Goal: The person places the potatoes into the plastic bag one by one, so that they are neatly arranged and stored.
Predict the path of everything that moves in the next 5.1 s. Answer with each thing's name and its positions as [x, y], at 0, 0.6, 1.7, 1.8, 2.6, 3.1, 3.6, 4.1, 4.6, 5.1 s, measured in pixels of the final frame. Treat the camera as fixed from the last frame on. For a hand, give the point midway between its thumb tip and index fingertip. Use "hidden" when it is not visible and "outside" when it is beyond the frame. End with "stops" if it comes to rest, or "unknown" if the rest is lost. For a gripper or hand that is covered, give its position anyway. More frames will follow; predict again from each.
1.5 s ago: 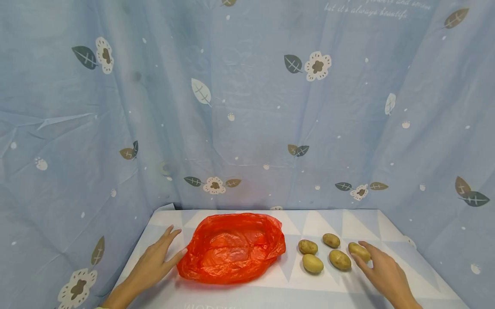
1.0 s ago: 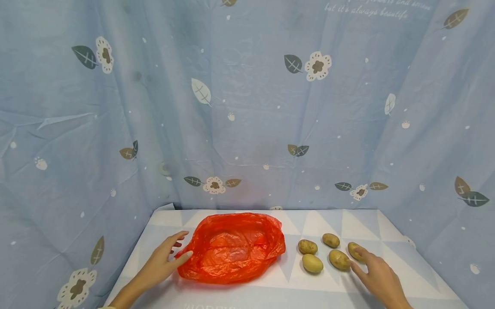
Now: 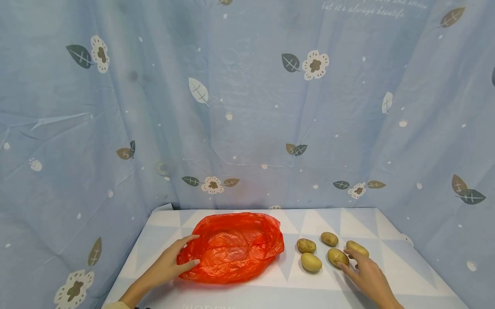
yellow-brown potato: [338, 258] [337, 258] [338, 257] [338, 257] [336, 250] [329, 246] [320, 243] [308, 241] [298, 239] [287, 238]
right hand: [339, 259] [334, 258] [334, 258] [334, 258] [332, 250] [324, 246] [314, 243] [302, 241] [293, 241] [281, 240]

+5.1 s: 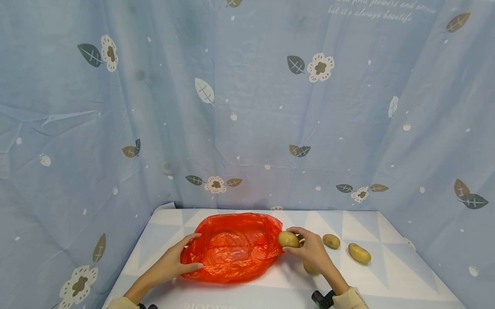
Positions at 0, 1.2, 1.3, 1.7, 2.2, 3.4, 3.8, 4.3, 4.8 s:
yellow-brown potato: [288, 239] [255, 237] [251, 237] [240, 238] [229, 238] [220, 238] stops
right hand: [283, 241] [248, 239] [245, 239] [234, 240] [222, 239] [215, 240] [214, 241] [217, 237] [236, 230]

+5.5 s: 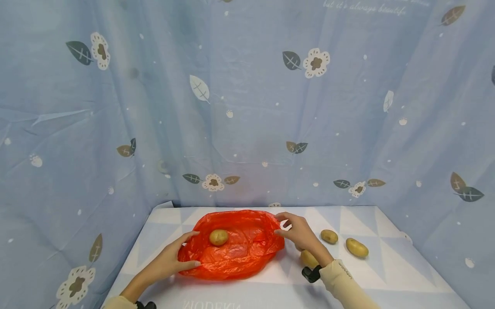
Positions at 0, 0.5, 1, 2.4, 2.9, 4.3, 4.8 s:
elongated yellow potato: [357, 248] [357, 248] [357, 248] [357, 249] [358, 248] [347, 241] [338, 237]
right hand: [273, 225] [300, 228] [319, 230] [350, 242] [352, 247] [344, 241] [334, 238]

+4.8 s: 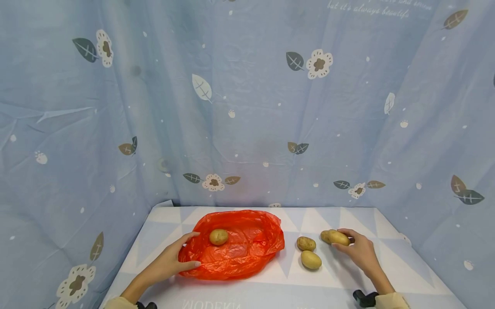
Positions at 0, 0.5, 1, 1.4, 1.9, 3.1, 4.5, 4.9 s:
elongated yellow potato: [339, 238] [330, 235] [322, 235] [316, 234] [308, 232] [285, 232] [258, 231] [250, 230]
right hand: [334, 239] [325, 237] [317, 236] [311, 235] [303, 233] [280, 233] [253, 233] [244, 232]

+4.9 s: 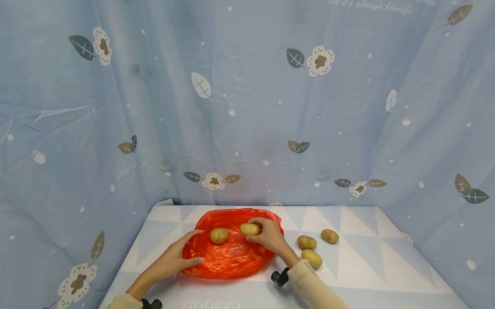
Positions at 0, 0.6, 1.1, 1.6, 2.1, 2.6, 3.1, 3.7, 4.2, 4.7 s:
elongated yellow potato: [250, 229] [242, 230] stops
right hand: [245, 231] [236, 232] [234, 232] [240, 230] [257, 229] [278, 240] [296, 248] [304, 256] [306, 260] [305, 262]

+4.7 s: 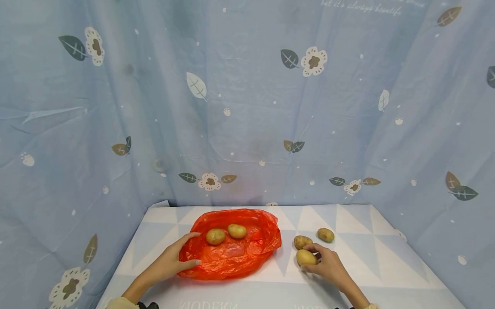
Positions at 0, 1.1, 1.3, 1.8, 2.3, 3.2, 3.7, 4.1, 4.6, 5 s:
smooth round yellow potato: [306, 257] [299, 247] [297, 245] [286, 240] [278, 239] [256, 240] [244, 243] [234, 245] [225, 248] [219, 250]
right hand: [301, 260] [293, 248] [291, 246] [281, 242] [272, 240] [250, 242] [239, 244] [229, 246] [218, 251] [212, 253]

